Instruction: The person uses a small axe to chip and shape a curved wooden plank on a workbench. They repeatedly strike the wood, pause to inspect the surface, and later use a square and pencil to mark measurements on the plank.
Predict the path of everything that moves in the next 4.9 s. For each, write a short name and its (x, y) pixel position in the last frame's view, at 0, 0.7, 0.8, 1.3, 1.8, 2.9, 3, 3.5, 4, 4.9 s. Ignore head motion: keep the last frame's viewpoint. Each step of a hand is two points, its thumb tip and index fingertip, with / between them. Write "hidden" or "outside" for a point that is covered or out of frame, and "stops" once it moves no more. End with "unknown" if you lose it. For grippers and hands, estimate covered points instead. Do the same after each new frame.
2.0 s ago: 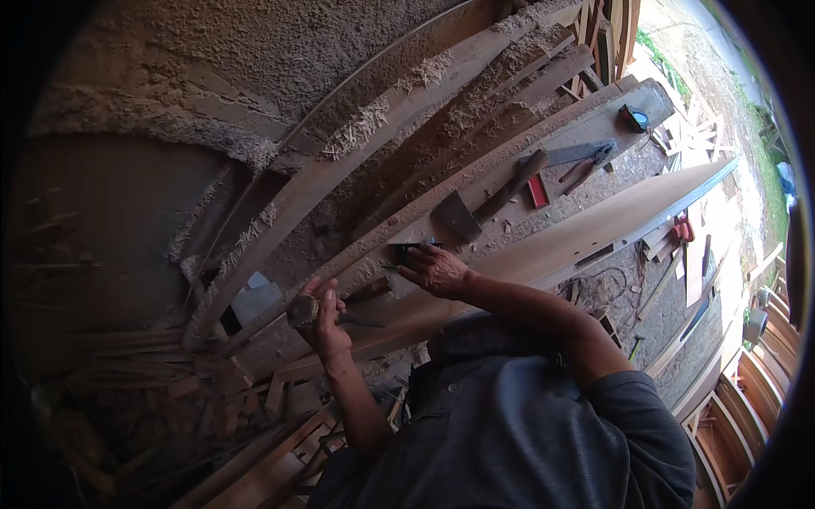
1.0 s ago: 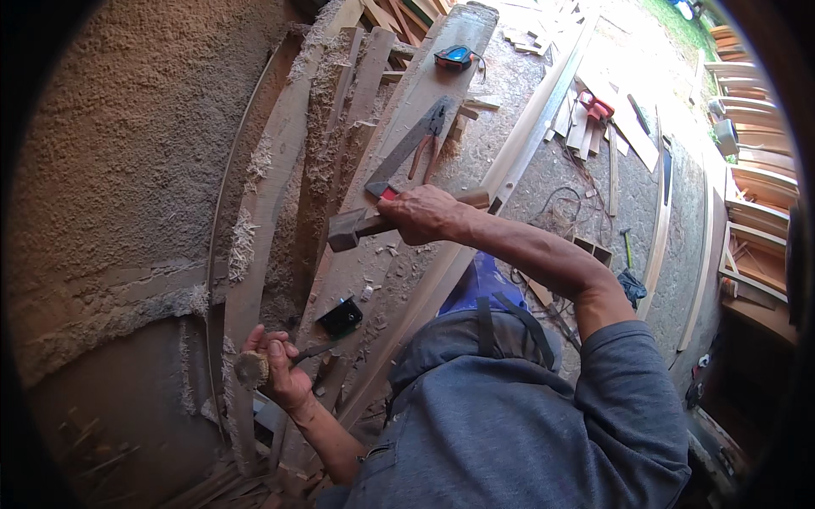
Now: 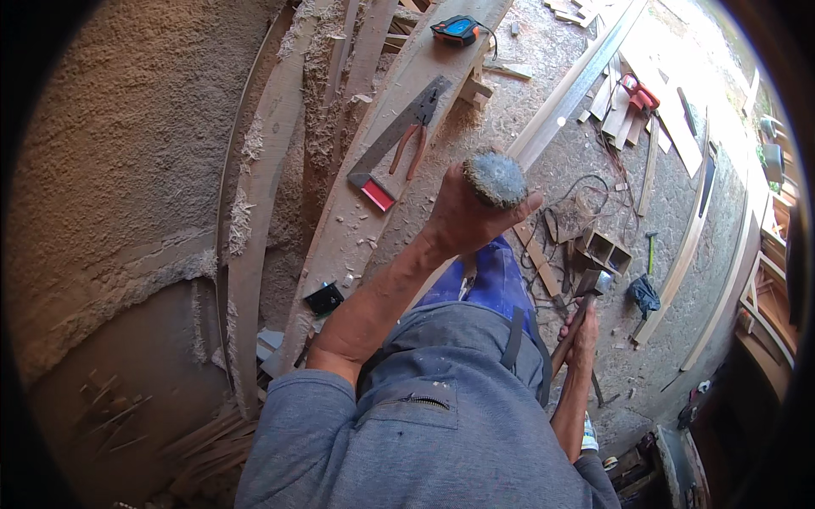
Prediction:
small axe with wooden handle: (583, 308) (560, 290) (555, 288) (577, 310) outside (550, 282) (544, 281) (501, 257) (571, 265) (600, 248)
chisel with battered wooden handle: (492, 185) (469, 213) (461, 222) (443, 241) (451, 241) (455, 226) (452, 236) (442, 240) (481, 216) (513, 166)
left hand: (541, 204)/(521, 193) (498, 237)/(494, 216) (494, 243)/(489, 225) (475, 256)/(467, 248) (479, 257)/(466, 248) (484, 240)/(476, 234) (484, 244)/(475, 239) (474, 251)/(480, 234) (510, 236)/(497, 226) (541, 184)/(532, 176)
right hand: (595, 299)/(578, 300) (537, 300)/(548, 286) (530, 304)/(542, 286) (492, 341)/(540, 307) (527, 447)/(578, 422) (520, 306)/(542, 276) (517, 306)/(539, 271) (509, 298)/(515, 267) (557, 278)/(567, 257) (569, 250)/(590, 229)

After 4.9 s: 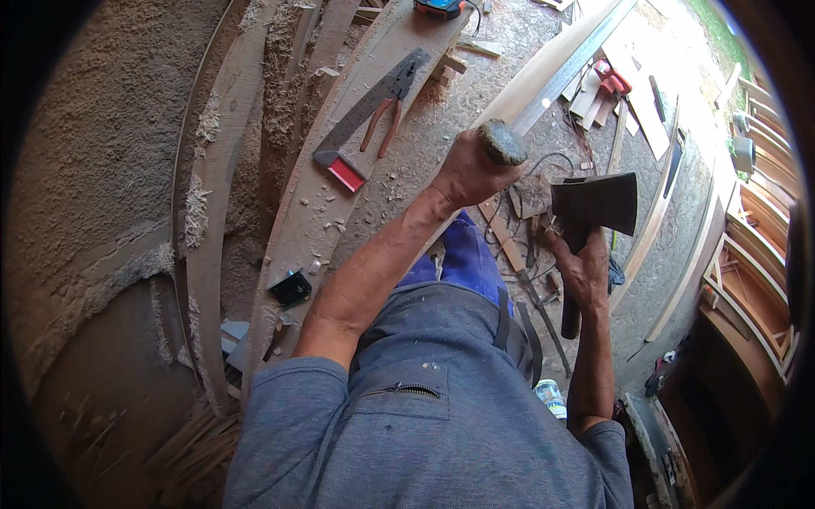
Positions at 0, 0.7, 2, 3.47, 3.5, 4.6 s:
small axe with wooden handle: (581, 232) (617, 160) (598, 145) (665, 170) (643, 163) (600, 174)
chisel with battered wooden handle: (498, 148) (510, 148) (506, 145) (516, 145) (517, 145) (514, 168)
left hand: (528, 167)/(517, 158) (531, 168)/(525, 155) (518, 166)/(512, 156) (532, 171)/(528, 157) (531, 172)/(527, 157) (530, 186)/(529, 171)
right hand: (552, 233)/(572, 213) (588, 181)/(609, 161) (581, 170)/(593, 140) (605, 182)/(626, 170) (604, 173)/(623, 164) (586, 198)/(600, 163)

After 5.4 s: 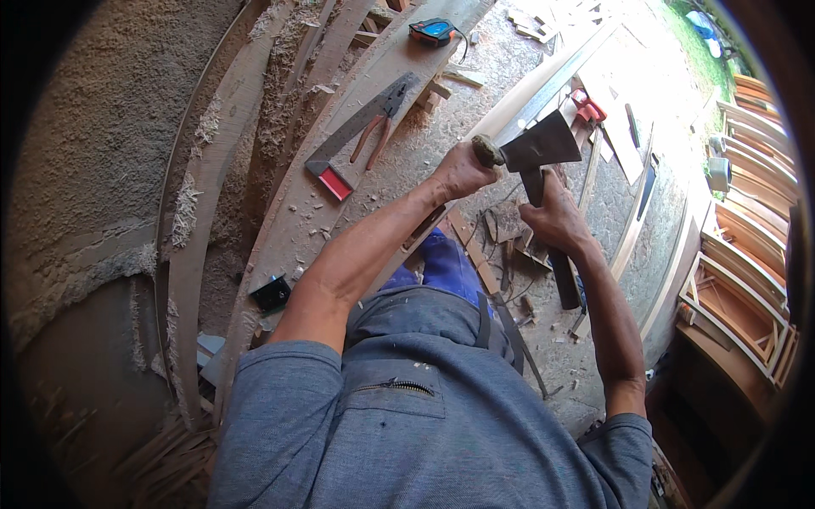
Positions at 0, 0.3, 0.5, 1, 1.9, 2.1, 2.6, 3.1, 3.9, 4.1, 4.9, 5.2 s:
small axe with wooden handle: (537, 181) (607, 149) (651, 139) (602, 146) (544, 220) (546, 212) (552, 170) (547, 185) (547, 249) (540, 252) (576, 223) (607, 194)
chisel with battered wooden handle: (484, 154) (481, 158) (488, 153) (479, 159) (492, 151) (494, 154) (489, 152) (484, 180) (495, 145) (497, 148) (505, 165) (495, 150)
left hand: (506, 178)/(499, 170) (501, 180)/(494, 171) (505, 174)/(499, 167) (500, 178)/(492, 171) (515, 170)/(509, 161) (514, 175)/(508, 162) (511, 176)/(505, 165) (503, 191)/(492, 180) (517, 165)/(505, 160) (521, 172)/(509, 163) (519, 186)/(511, 176) (515, 174)/(507, 164)
right hand: (537, 199)/(549, 176) (583, 170)/(599, 160) (619, 117)/(633, 124) (573, 148)/(590, 142) (521, 234)/(536, 223) (524, 230)/(539, 218) (548, 202)/(556, 169) (536, 210)/(548, 184) (521, 259)/(536, 246) (515, 264)/(527, 251) (548, 237)/(563, 220) (575, 205)/(595, 187)

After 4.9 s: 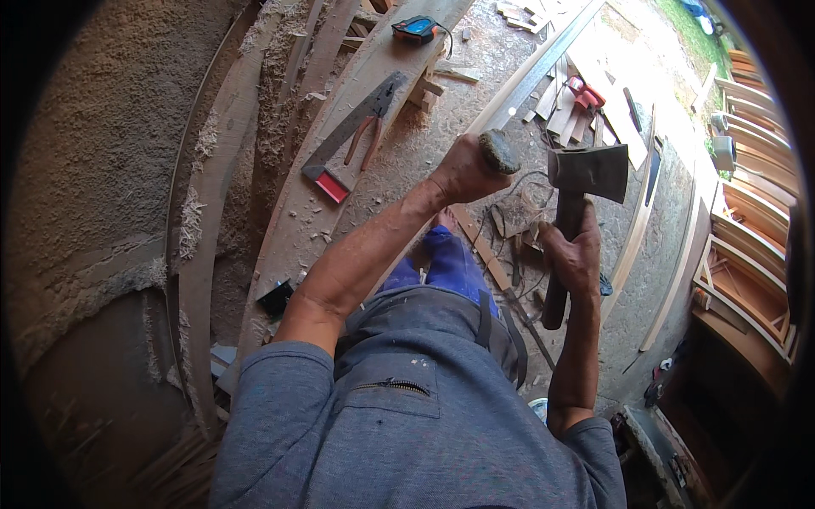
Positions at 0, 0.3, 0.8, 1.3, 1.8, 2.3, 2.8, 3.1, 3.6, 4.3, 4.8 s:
small axe with wooden handle: (574, 206) (601, 171) (592, 155) (572, 170) (587, 142) (564, 192) (553, 219) (551, 230) (537, 224) (539, 232) (625, 111)
chisel with battered wooden handle: (495, 154) (484, 140) (489, 148) (484, 142) (495, 142) (449, 241) (474, 123) (462, 166) (502, 135) (488, 124) (490, 121)
left hand: (512, 174)/(503, 164) (506, 161)/(497, 152) (507, 170)/(499, 161) (505, 161)/(498, 151) (509, 161)/(504, 151) (480, 239)/(467, 232) (492, 151)/(491, 144) (489, 176)/(477, 167) (517, 152)/(503, 138) (509, 141)/(503, 133) (505, 136)/(503, 130)
right hand: (546, 223)/(560, 205) (568, 186)/(589, 166) (558, 169)/(578, 150) (541, 186)/(559, 165) (573, 170)/(587, 132) (547, 215)/(557, 187) (526, 235)/(541, 218) (523, 245)/(536, 233) (512, 242)/(527, 231) (517, 248)/(532, 242) (580, 124)/(596, 109)

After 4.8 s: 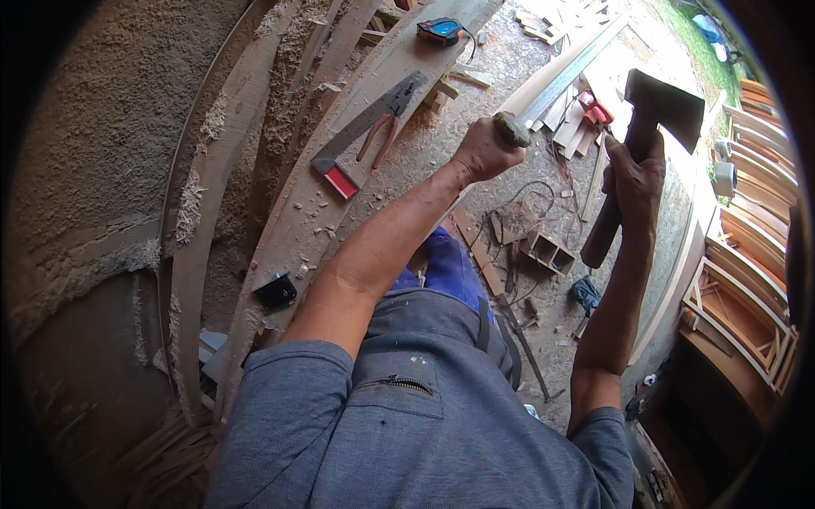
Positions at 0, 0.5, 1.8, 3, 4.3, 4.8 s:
small axe with wooden handle: (642, 140) (562, 197) (575, 193) (576, 204) (587, 142) (564, 170)
chisel with battered wooden handle: (508, 132) (501, 112) (503, 151) (487, 143) (504, 135) (500, 162)
left hand: (522, 149)/(519, 142) (511, 138)/(505, 137) (520, 165)/(514, 157) (506, 160)/(502, 162) (519, 153)/(515, 144) (514, 177)/(510, 167)
right hand: (597, 147)/(613, 133) (540, 220)/(553, 199) (549, 211)/(562, 191) (555, 224)/(567, 210) (569, 169)/(586, 137) (562, 197)/(565, 160)

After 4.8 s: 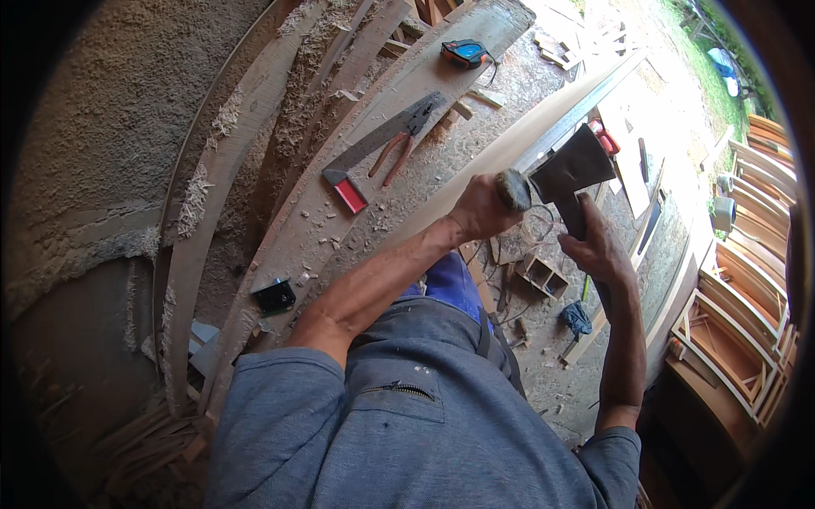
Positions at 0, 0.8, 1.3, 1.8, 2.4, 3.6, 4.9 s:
small axe with wooden handle: (570, 206) (592, 249) (591, 220) (585, 198) (578, 222) (614, 154) (570, 273)
chisel with battered wooden handle: (509, 192) (533, 171) (515, 163) (508, 184) (492, 185) (504, 166) (399, 144)
left hand: (521, 208)/(518, 198) (541, 191)/(540, 182) (527, 180)/(524, 174) (521, 189)/(519, 181) (506, 211)/(503, 209) (516, 182)/(509, 178) (446, 165)/(431, 161)
right hand: (566, 233)/(573, 196) (563, 265)/(580, 240) (569, 237)/(580, 219) (568, 223)/(579, 201) (553, 242)/(565, 229) (592, 167)/(602, 153) (552, 283)/(560, 272)

